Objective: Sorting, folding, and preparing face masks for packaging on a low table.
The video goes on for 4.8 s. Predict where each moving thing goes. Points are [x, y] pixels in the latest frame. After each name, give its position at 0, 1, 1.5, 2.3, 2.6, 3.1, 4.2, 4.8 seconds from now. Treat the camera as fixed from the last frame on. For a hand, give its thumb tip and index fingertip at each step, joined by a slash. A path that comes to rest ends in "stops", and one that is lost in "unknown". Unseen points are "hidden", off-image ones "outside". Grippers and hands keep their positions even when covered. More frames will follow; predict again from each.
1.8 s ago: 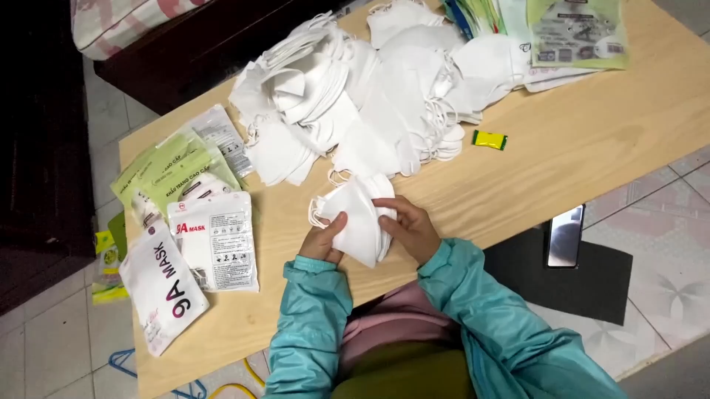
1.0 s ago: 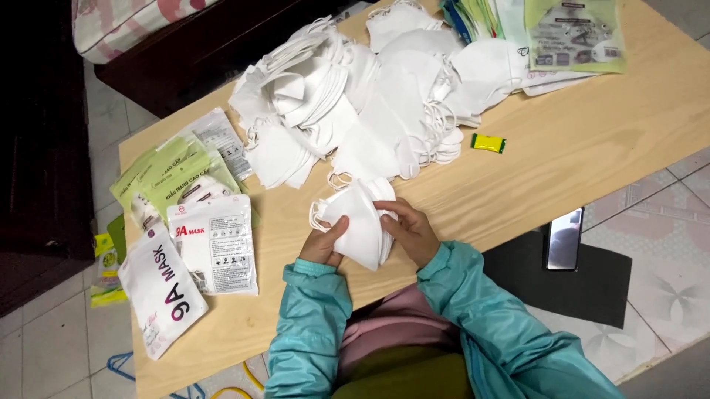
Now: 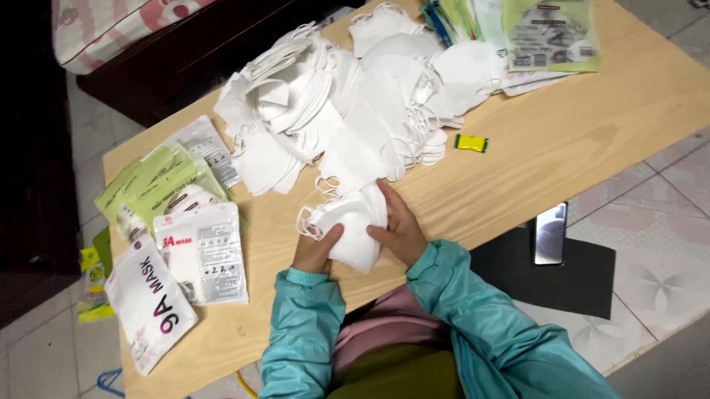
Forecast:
stack of white face masks: [348, 226] [362, 222] [331, 212] [330, 216] [320, 221] [239, 254] [439, 184] [417, 197]
green mask packaging bag: [550, 34] [550, 34] [550, 34] [567, 12] [550, 49] [358, 217] [336, 238] [328, 241]
left hand: [340, 227]/[332, 208] [363, 241]/[354, 223] [341, 225]/[335, 209] [340, 229]/[335, 213] [332, 232]/[327, 223] [257, 261]/[256, 248] [398, 227]/[377, 213] [351, 240]/[347, 224]
right hand: [366, 227]/[380, 180] [386, 233]/[385, 197] [520, 88]/[522, 75] [523, 77]/[522, 70] [497, 94]/[506, 73] [319, 248]/[305, 228] [448, 181]/[455, 170] [428, 194]/[429, 176]

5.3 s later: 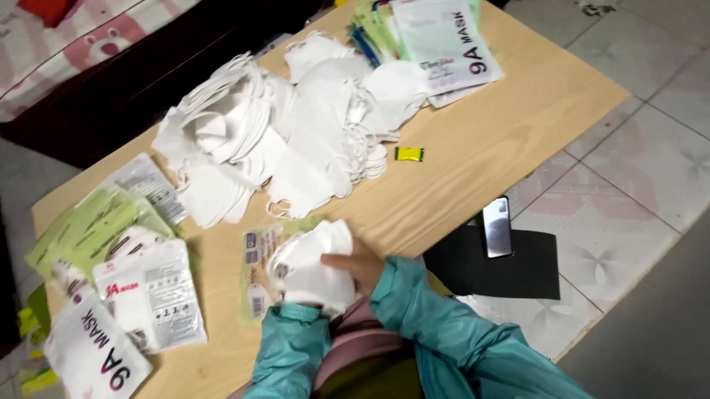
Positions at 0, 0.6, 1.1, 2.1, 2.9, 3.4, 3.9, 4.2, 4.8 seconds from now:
stack of white face masks: [314, 266] [329, 264] [334, 266] [289, 263] [316, 300] [284, 288] hidden hidden hidden
green mask packaging bag: [277, 266] [263, 281] [269, 276] [302, 260] [323, 297] [292, 270] [200, 291] [84, 313] [109, 295]
left hand: [314, 264]/[307, 257] [303, 260]/[298, 249] [304, 264]/[300, 248] [339, 273]/[334, 253] [300, 304]/[303, 292] [275, 298]/[271, 285] [209, 324]/[197, 315] [95, 343]/[77, 319] [185, 311]/[142, 286]
right hand: [321, 258]/[324, 243] [339, 256]/[334, 235] [338, 258]/[341, 237] [334, 283]/[322, 267] [328, 280]/[322, 267] [347, 260]/[343, 233] [358, 252]/[351, 245] [353, 256]/[348, 249] [352, 257]/[347, 252]

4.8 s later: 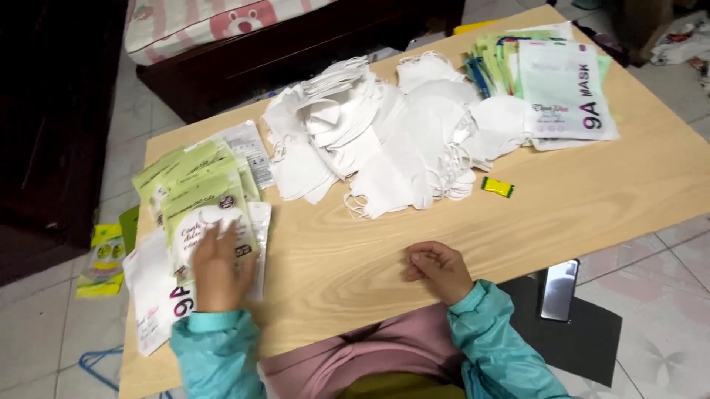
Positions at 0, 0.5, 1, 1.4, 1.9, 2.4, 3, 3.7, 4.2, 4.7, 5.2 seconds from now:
stack of white face masks: hidden [385, 189] [406, 226] [411, 231] [411, 228] [380, 233] [371, 245] [368, 248] [374, 250] [368, 247] [347, 278]
left hand: [259, 256]/[234, 223] [377, 191]/[357, 172] [389, 222]/[375, 219] [377, 229]/[374, 227] [368, 228]/[367, 224] [346, 234]/[337, 221] [345, 231]/[349, 225] [348, 237]/[349, 226] [342, 228]/[352, 225] [350, 238]/[339, 219] [330, 260]/[328, 243]
right hand: [414, 256]/[409, 250] [411, 259]/[406, 253] [409, 257]/[404, 250] [429, 228]/[446, 202] [437, 221]/[444, 215] [423, 230]/[435, 206] [455, 218]/[462, 204] [431, 223]/[440, 211] [438, 223]/[443, 214] [448, 209]/[444, 200] [331, 190]/[286, 181]

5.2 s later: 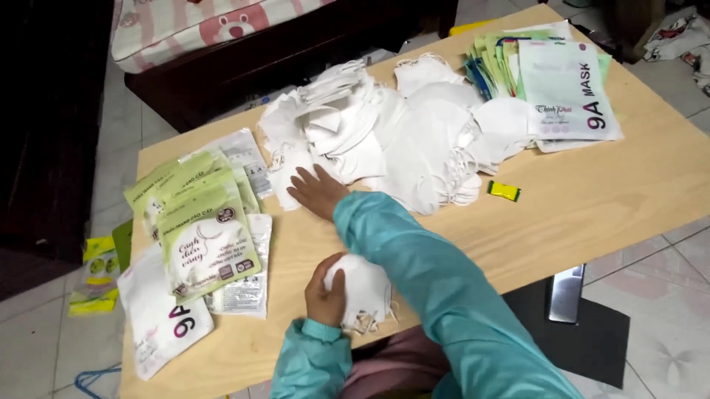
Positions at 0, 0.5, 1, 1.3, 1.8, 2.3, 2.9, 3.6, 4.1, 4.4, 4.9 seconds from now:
stack of white face masks: [361, 290] [358, 291] [356, 289] [358, 287] [369, 272] [415, 245] [397, 253] [393, 260] [371, 269] [373, 268] [395, 265]
small bunch of white face masks: [297, 180] [292, 173] [387, 185] [384, 192] stops
left hand: [342, 271]/[340, 254] [339, 277]/[339, 258] [337, 275]/[328, 253] [336, 282]/[323, 253] [345, 268]/[351, 258] [388, 237]/[392, 238] [358, 235]/[366, 234] [379, 249]/[360, 228] [346, 262]/[348, 250] [348, 263]/[352, 251] [371, 259]/[378, 248]
right hand: [339, 197]/[292, 188] [309, 187]/[301, 177] [406, 146]/[392, 134] [388, 197]/[386, 165] [434, 182]/[446, 167] [435, 236]/[441, 230] [428, 248]/[431, 232] [422, 250]/[424, 240] [412, 197]/[430, 172] [455, 203]/[463, 200] [470, 201]/[473, 190]

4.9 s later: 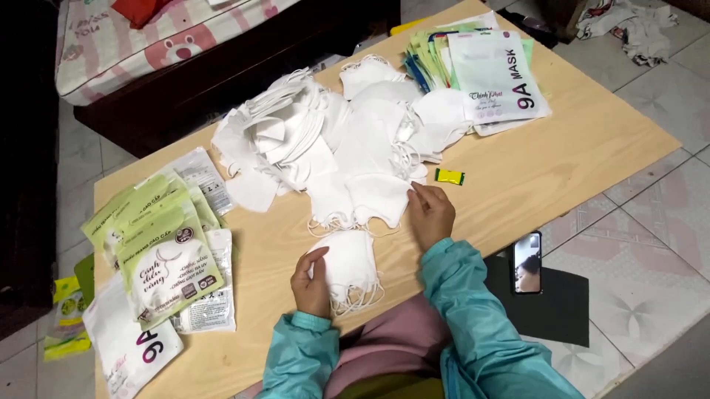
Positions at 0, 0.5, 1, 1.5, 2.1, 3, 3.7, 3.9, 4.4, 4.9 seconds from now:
stack of white face masks: [346, 264] [342, 265] [346, 261] [345, 261] [340, 259] [333, 257] [326, 252] [324, 253] [336, 249] [319, 249]
single white face mask: [379, 197] [389, 193] [380, 194] [394, 195] hidden hidden hidden hidden hidden hidden
left hand: [322, 261]/[328, 250] [315, 260]/[319, 249] [329, 256]/[323, 244] [328, 261]/[314, 241] [320, 257]/[299, 236] [302, 246]/[306, 243] [296, 246]/[299, 234] [294, 248]/[295, 235] [292, 250]/[303, 243] [289, 255]/[287, 246]
right hand: [410, 193]/[412, 183] [425, 188]/[428, 187] [382, 219]/[382, 212] [424, 195]/[425, 187] [351, 192]/[359, 166] [351, 226]/[350, 219] [360, 232]/[345, 223] [385, 208]/[376, 196] [363, 219]/[351, 209] [364, 191]/[373, 174]

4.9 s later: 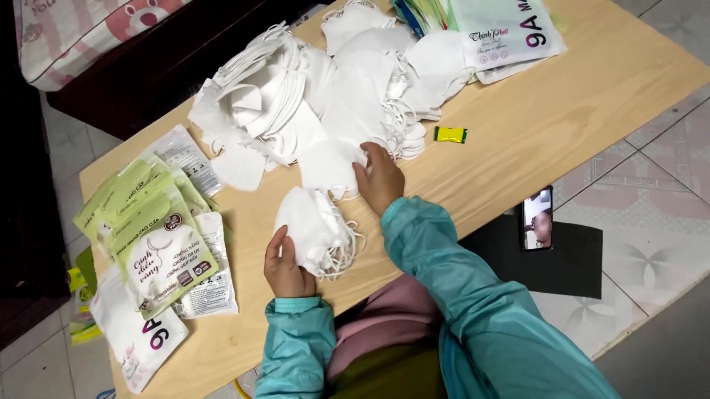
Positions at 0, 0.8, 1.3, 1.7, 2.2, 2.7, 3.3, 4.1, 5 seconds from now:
stack of white face masks: [314, 231] [318, 240] [322, 243] [326, 242] [333, 228] [324, 230] [325, 234] [323, 217] [328, 214]
single white face mask: [332, 166] [347, 180] hidden hidden hidden hidden hidden hidden hidden
left hand: [283, 240]/[280, 230] [274, 238]/[294, 230] [303, 239]/[274, 225] [280, 248]/[292, 221] [290, 252]/[306, 225] [299, 254]/[283, 212] [309, 249]/[301, 218] [312, 222]/[312, 208] [309, 216]/[320, 204]
right hand: [356, 166]/[363, 146] [380, 158]/[376, 155] [349, 224]/[334, 193] [341, 245]/[340, 222] [338, 241]/[343, 213] [332, 246]/[340, 220] [341, 242]/[340, 230] [363, 205]/[355, 198] [359, 219]/[356, 204]

